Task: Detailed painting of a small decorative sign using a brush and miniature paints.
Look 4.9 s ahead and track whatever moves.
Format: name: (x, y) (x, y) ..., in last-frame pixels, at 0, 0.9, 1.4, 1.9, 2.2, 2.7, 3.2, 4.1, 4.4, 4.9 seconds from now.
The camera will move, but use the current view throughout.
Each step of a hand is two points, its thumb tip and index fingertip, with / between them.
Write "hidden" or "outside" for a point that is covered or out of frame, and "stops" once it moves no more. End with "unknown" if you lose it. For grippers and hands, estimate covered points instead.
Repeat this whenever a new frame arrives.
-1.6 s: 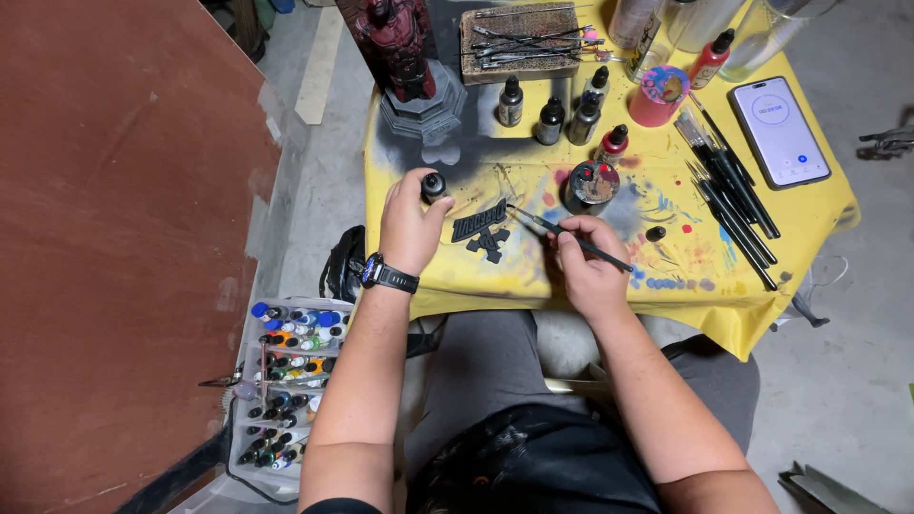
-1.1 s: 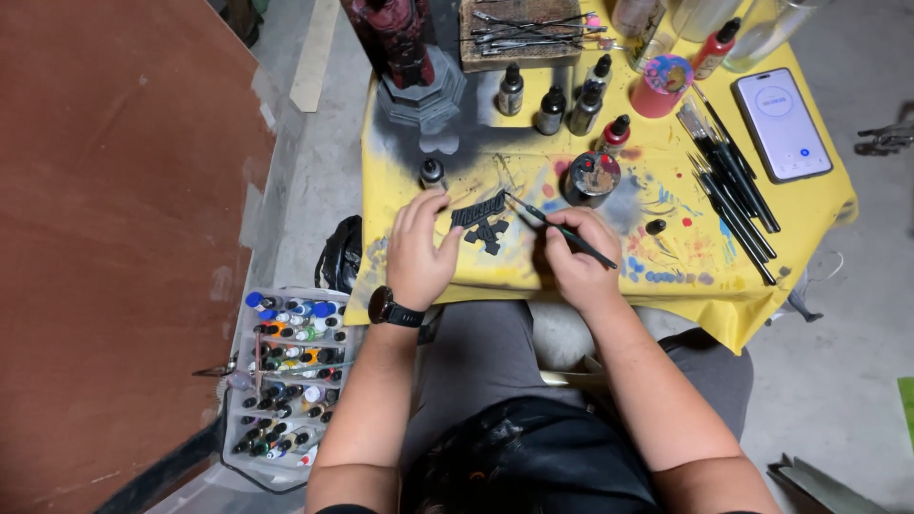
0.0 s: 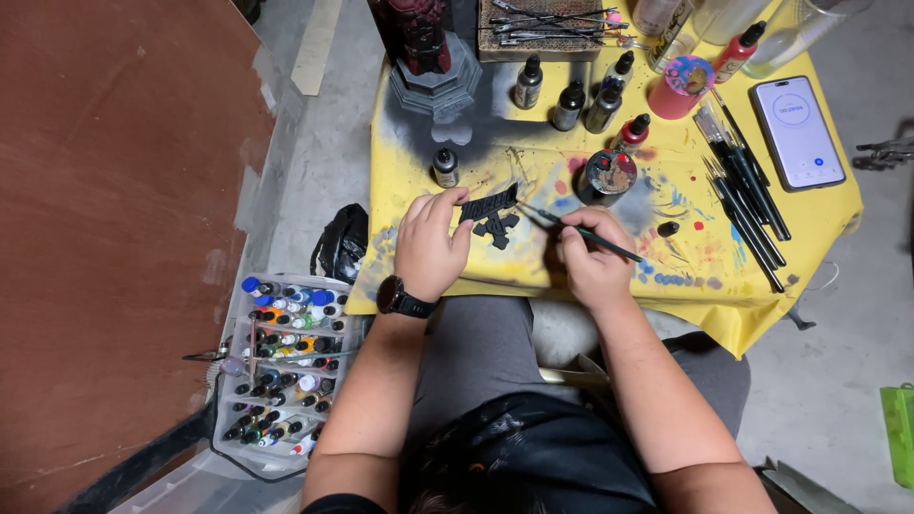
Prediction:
black-handled paintbrush: (580, 230) (585, 219) (578, 217) (579, 223) (581, 224) (582, 225) (568, 229) stops
right hand: (571, 225)/(568, 219) (576, 220)/(571, 211) (570, 216)/(567, 206) (571, 221)/(566, 215) (574, 222)/(570, 215) (573, 222)/(567, 215) (562, 222)/(557, 218) (544, 223)/(539, 220) stops

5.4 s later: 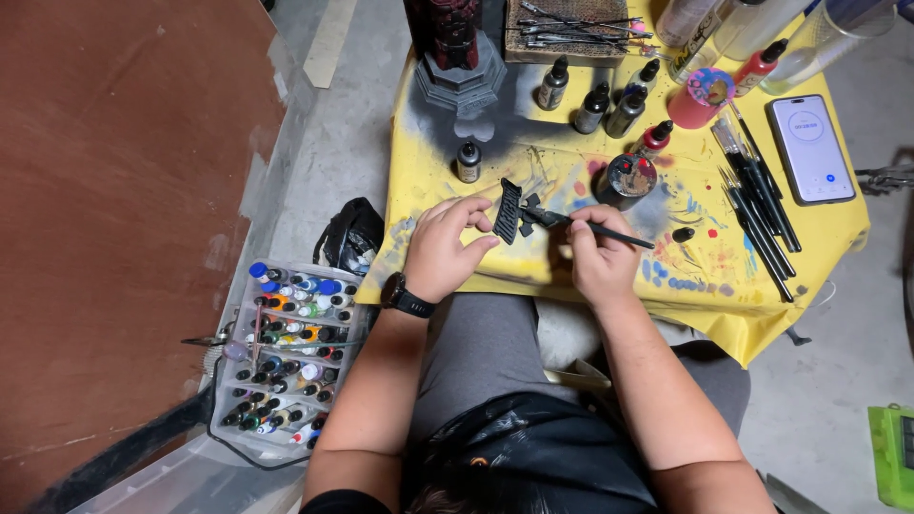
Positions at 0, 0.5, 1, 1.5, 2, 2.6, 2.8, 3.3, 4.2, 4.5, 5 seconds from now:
black-handled paintbrush: (590, 227) (575, 225) (577, 226) (617, 238) (620, 239) (618, 232) (617, 229) (611, 227) stops
black paint dropper bottle: (468, 163) (468, 163) (468, 163) (468, 163) (468, 163) (468, 163) (468, 163) (467, 159) (501, 185) stops
left hand: (497, 239)/(489, 206) (499, 240)/(492, 197) (503, 242)/(491, 198) (503, 241)/(502, 176) (506, 258)/(491, 186) (454, 202)/(449, 200) (448, 204)/(446, 197) (478, 177)/(463, 148) (502, 186)/(515, 181) (507, 183)/(518, 183) (514, 180)/(520, 183)
right hand: (581, 221)/(573, 218) (563, 223)/(557, 221) (565, 221)/(558, 219) (611, 234)/(602, 231) (609, 233)/(602, 228) (611, 225)/(605, 220) (607, 227)/(602, 220) (606, 226)/(601, 220) (603, 219)/(599, 214) stops

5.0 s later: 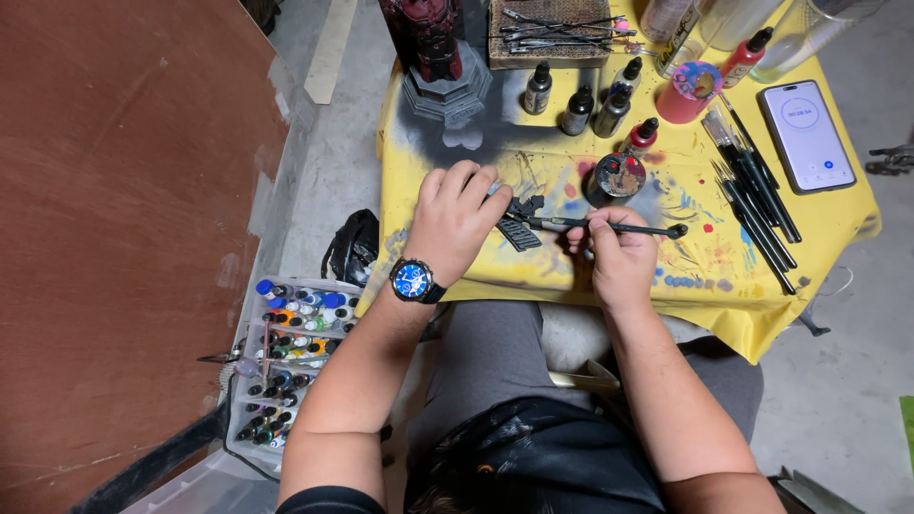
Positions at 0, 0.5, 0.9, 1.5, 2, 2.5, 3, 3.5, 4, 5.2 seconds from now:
black-handled paintbrush: (600, 224) (600, 223) (591, 228) (589, 227) (591, 229) (599, 231) (607, 241) (609, 259) (602, 267) (561, 277)
black paint dropper bottle: (493, 194) (493, 195) (452, 184) (454, 180) (453, 180) (455, 181) stops
left hand: (498, 190)/(504, 192) (490, 192)/(499, 187) (465, 197)/(454, 168) stops
right hand: (594, 219)/(589, 217) (596, 220)/(591, 216) (583, 229)/(577, 219) (576, 230)/(568, 225) (583, 232)/(577, 230) (587, 229)/(581, 228) (592, 240)/(589, 239) (596, 257)/(593, 257) (587, 263)/(584, 262) (534, 265)/(532, 260)

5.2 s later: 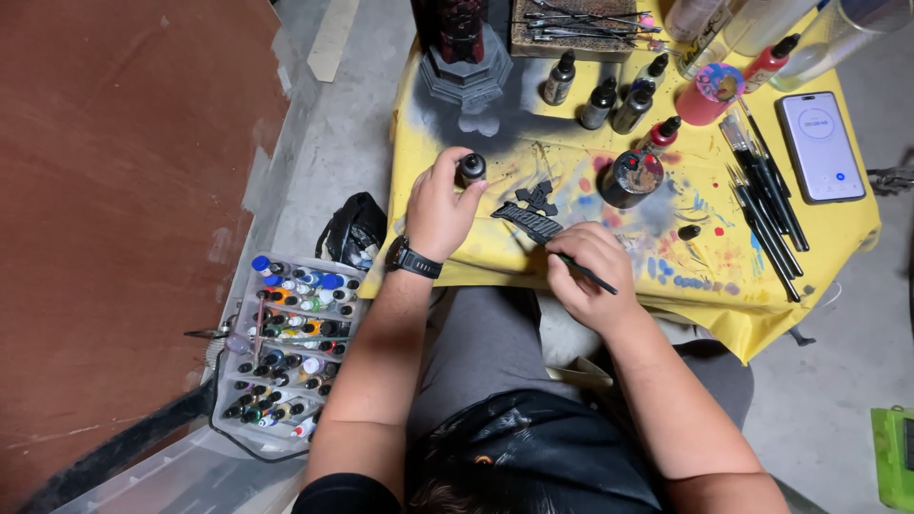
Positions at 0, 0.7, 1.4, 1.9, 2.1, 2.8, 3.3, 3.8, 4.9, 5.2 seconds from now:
black-handled paintbrush: (577, 267) (583, 272) (614, 273) (625, 268) (625, 265) (591, 245) (586, 249) (594, 246) (536, 265) (538, 266)
right hand: (550, 253)/(547, 248) (568, 265)/(565, 260) (600, 265)/(600, 262) (612, 256)/(611, 256) (608, 255)/(607, 253) (579, 241)/(572, 237) (572, 247)/(568, 242) (578, 243)/(573, 239) (515, 255)/(520, 253) (519, 257)/(522, 252)

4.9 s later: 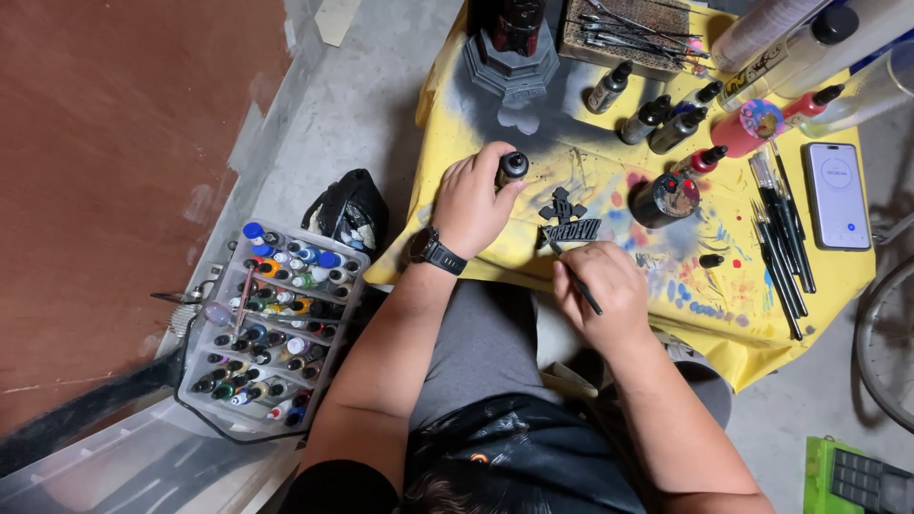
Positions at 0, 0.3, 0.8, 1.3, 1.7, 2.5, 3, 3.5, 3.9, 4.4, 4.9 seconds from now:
black-handled paintbrush: (576, 277) (577, 277) (603, 287) (616, 292) (610, 293) (631, 292) (654, 289) (657, 279) stops
right hand: (555, 263)/(559, 261) (560, 266)/(561, 261) (587, 278)/(587, 272) (599, 282)/(601, 277) (597, 285)/(598, 281) (621, 280)/(619, 279) (647, 278)/(646, 278) (649, 269)/(647, 265) (647, 265)/(645, 262) (646, 264)/(645, 261) (654, 268)/(652, 264)

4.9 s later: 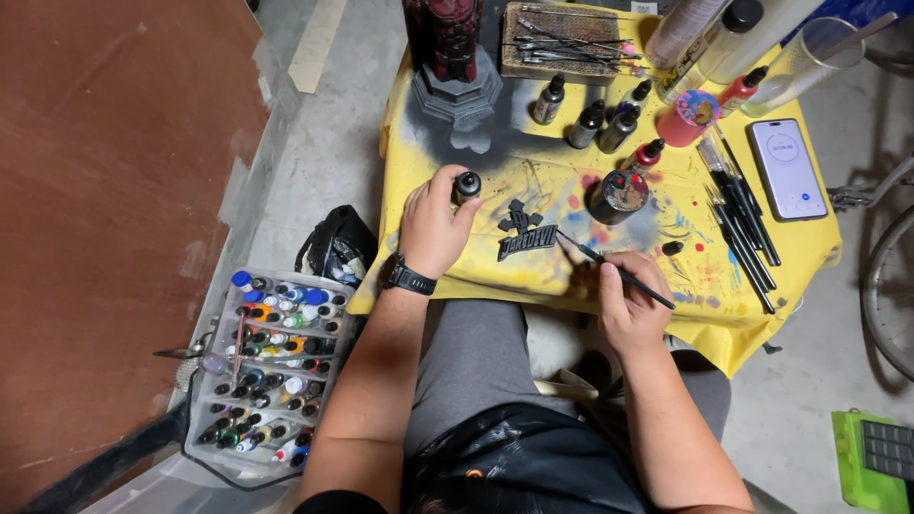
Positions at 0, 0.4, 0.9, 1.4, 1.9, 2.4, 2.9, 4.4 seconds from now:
black-handled paintbrush: (615, 270) (707, 243) (683, 297) (661, 339) (640, 343) (645, 348) (647, 348) (722, 185)
black paint dropper bottle: (466, 187) (462, 187) (558, 322) (574, 356) (581, 372) (589, 373) (591, 375) (682, 200)
small black bottle cap: (671, 248) (657, 271) (636, 303) (616, 352) (615, 369) (630, 373) (630, 370) (703, 187)
left hand: (478, 202)/(463, 174) (478, 200)/(464, 168) (565, 334)/(573, 295) (579, 365)/(588, 332) (589, 377)/(601, 356) (589, 380)/(605, 363) (598, 392)/(599, 351) (515, 217)/(513, 202)
right hand: (609, 263)/(607, 259) (673, 250)/(677, 241) (629, 312)/(652, 300) (615, 363)/(627, 357) (612, 376)/(620, 355) (629, 392)/(617, 349) (627, 379)/(624, 362) (687, 193)/(701, 174)

